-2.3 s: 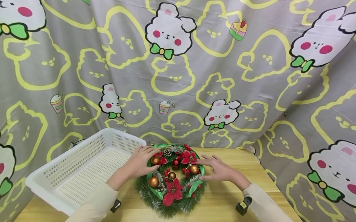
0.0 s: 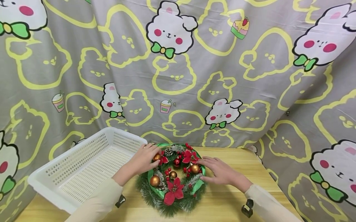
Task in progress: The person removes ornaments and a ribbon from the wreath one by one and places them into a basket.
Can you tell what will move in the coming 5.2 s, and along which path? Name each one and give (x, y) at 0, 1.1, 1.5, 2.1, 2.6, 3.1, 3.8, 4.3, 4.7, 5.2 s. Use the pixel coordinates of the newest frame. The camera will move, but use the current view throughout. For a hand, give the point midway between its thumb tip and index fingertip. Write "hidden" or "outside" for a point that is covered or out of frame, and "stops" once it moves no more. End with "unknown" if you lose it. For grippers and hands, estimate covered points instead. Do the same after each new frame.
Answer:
gold ball ornament: (157, 158) (156, 148) (154, 149) (146, 152) (148, 137) (130, 121) (110, 137) (109, 142) (109, 145) (108, 148)
left hand: (160, 159) (159, 150) (156, 150) (149, 153) (151, 138) (133, 121) (111, 137) (110, 143) (110, 148) (109, 150)

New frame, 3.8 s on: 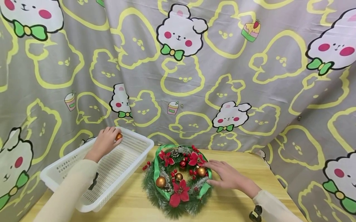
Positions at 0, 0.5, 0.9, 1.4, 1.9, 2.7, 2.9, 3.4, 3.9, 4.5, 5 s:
gold ball ornament: (118, 136) (118, 142) (118, 145) (116, 147) (116, 149) stops
left hand: (119, 137) (118, 142) (118, 147) (117, 149) (115, 152) (121, 141) (129, 137) (152, 139) (166, 153) (168, 175) (163, 181)

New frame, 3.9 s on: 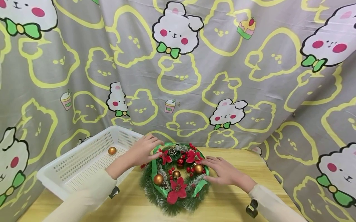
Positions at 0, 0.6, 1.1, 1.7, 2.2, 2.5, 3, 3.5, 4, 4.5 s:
gold ball ornament: (159, 179) (159, 179) (158, 177) (158, 176) (160, 171) (161, 166) (159, 153) (148, 134) (137, 128) (126, 131)
left hand: (163, 151) (165, 173) (161, 178) (160, 179) (162, 173) (164, 168) (162, 155) (150, 136) (137, 128) (126, 131)

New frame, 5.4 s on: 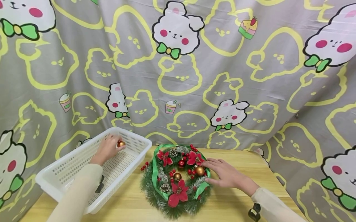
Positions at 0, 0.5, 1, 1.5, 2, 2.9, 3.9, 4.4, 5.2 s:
gold ball ornament: (121, 144) (121, 146) (120, 149) (120, 150) (120, 152) stops
left hand: (122, 145) (121, 147) (122, 150) (122, 151) (121, 151) (124, 142) (158, 137) (180, 156) (183, 175)

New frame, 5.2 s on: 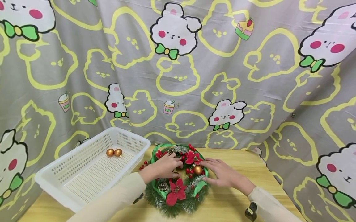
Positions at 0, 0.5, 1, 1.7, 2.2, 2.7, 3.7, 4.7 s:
gold ball ornament: (176, 175) (175, 175) (175, 173) (177, 166) (178, 166) (173, 163) (167, 162) (165, 158)
left hand: (181, 174) (179, 176) (177, 177) (179, 169) (180, 169) (175, 167) (170, 166) (167, 159)

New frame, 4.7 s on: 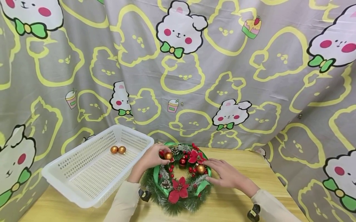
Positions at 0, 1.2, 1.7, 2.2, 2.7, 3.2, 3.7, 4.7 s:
gold ball ornament: (169, 157) (178, 157) (174, 152) (177, 150) (151, 126) (118, 133) (110, 147) (111, 153)
left hand: (171, 158) (180, 160) (176, 155) (178, 152) (152, 127) (119, 134) (112, 151) (110, 156)

